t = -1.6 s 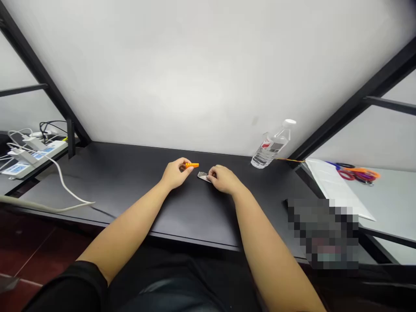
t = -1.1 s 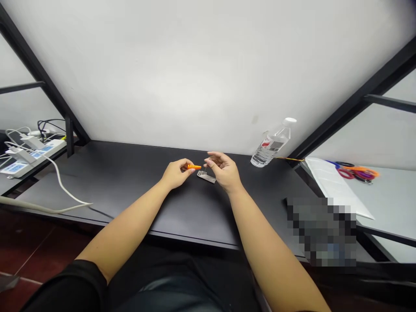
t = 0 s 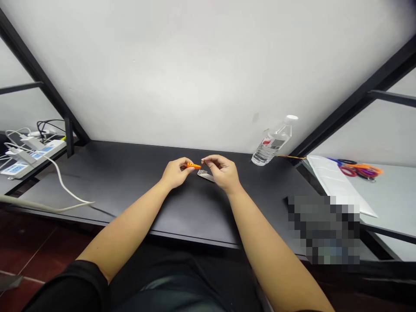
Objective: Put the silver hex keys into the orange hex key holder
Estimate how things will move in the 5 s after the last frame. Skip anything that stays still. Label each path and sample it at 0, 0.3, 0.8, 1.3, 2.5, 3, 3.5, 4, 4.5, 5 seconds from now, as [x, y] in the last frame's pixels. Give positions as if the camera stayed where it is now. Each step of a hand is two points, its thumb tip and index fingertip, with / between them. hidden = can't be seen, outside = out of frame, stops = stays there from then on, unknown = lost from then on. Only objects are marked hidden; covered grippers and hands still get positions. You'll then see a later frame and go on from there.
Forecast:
tiny silver hex key: hidden hidden [208, 174] [203, 167] [200, 169] hidden hidden hidden hidden hidden
small silver hex key: hidden hidden hidden hidden [208, 175] [208, 177] [207, 163] [213, 159] [205, 164] [204, 165]
right hand: [206, 160]/[204, 161] [201, 165]/[197, 164] [203, 180]/[210, 177] [206, 167]/[209, 168] [205, 181]/[210, 178] [205, 182]/[212, 181] [209, 163]/[213, 165] [212, 158]/[214, 160] [208, 161]/[208, 162] [207, 162]/[207, 164]

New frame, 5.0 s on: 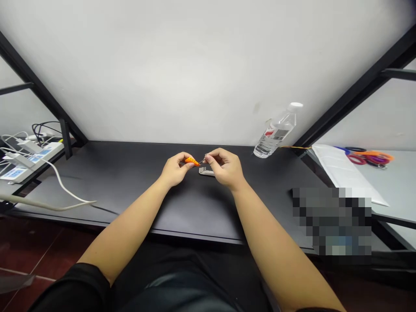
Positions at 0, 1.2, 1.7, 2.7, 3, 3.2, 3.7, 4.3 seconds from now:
right hand: [206, 157]/[206, 160] [199, 165]/[200, 168] [200, 169]/[202, 169] [205, 161]/[207, 162] [204, 160]/[205, 158] [203, 159]/[205, 158] [203, 158]/[196, 154] [208, 181]/[214, 178]

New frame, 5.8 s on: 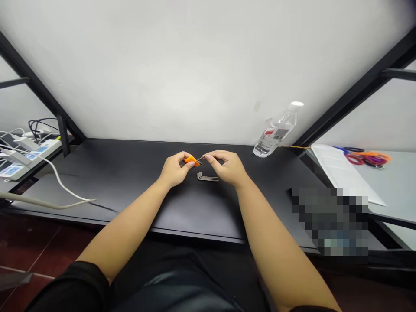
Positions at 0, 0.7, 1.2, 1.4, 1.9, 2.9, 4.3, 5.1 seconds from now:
medium silver hex key: [209, 177] [205, 179] [206, 156] [205, 158] [199, 164] [200, 165] hidden hidden
long silver hex key: [208, 179] [208, 179] [208, 179] [208, 179] [208, 179] [206, 182] [207, 161] [200, 162]
large silver hex key: [207, 180] [207, 180] [207, 180] [207, 180] [207, 180] [207, 180] [207, 180] [212, 187]
right hand: [206, 157]/[202, 158] [205, 185]/[212, 183] [209, 154]/[208, 154] [205, 156]/[202, 155] [199, 164]/[199, 168] [207, 186]/[213, 184] [204, 160]/[201, 157] [205, 183]/[210, 181]

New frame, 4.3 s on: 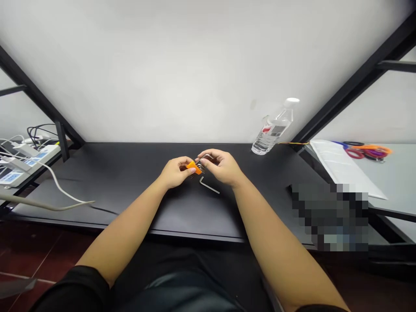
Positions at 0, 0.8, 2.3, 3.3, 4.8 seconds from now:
orange hex key holder: [194, 167] [190, 164] [193, 167] [194, 173] [196, 190]
large silver hex key: [209, 187] [208, 187] [198, 159] [191, 171] [193, 193]
left hand: [195, 169]/[195, 166] [191, 166]/[191, 164] [194, 168]/[194, 166] [197, 171]/[194, 173] [195, 176]/[191, 178]
right hand: [201, 160]/[198, 157] [203, 183]/[208, 181] [201, 156]/[194, 157] [198, 171]/[201, 177] [197, 178]/[212, 184]

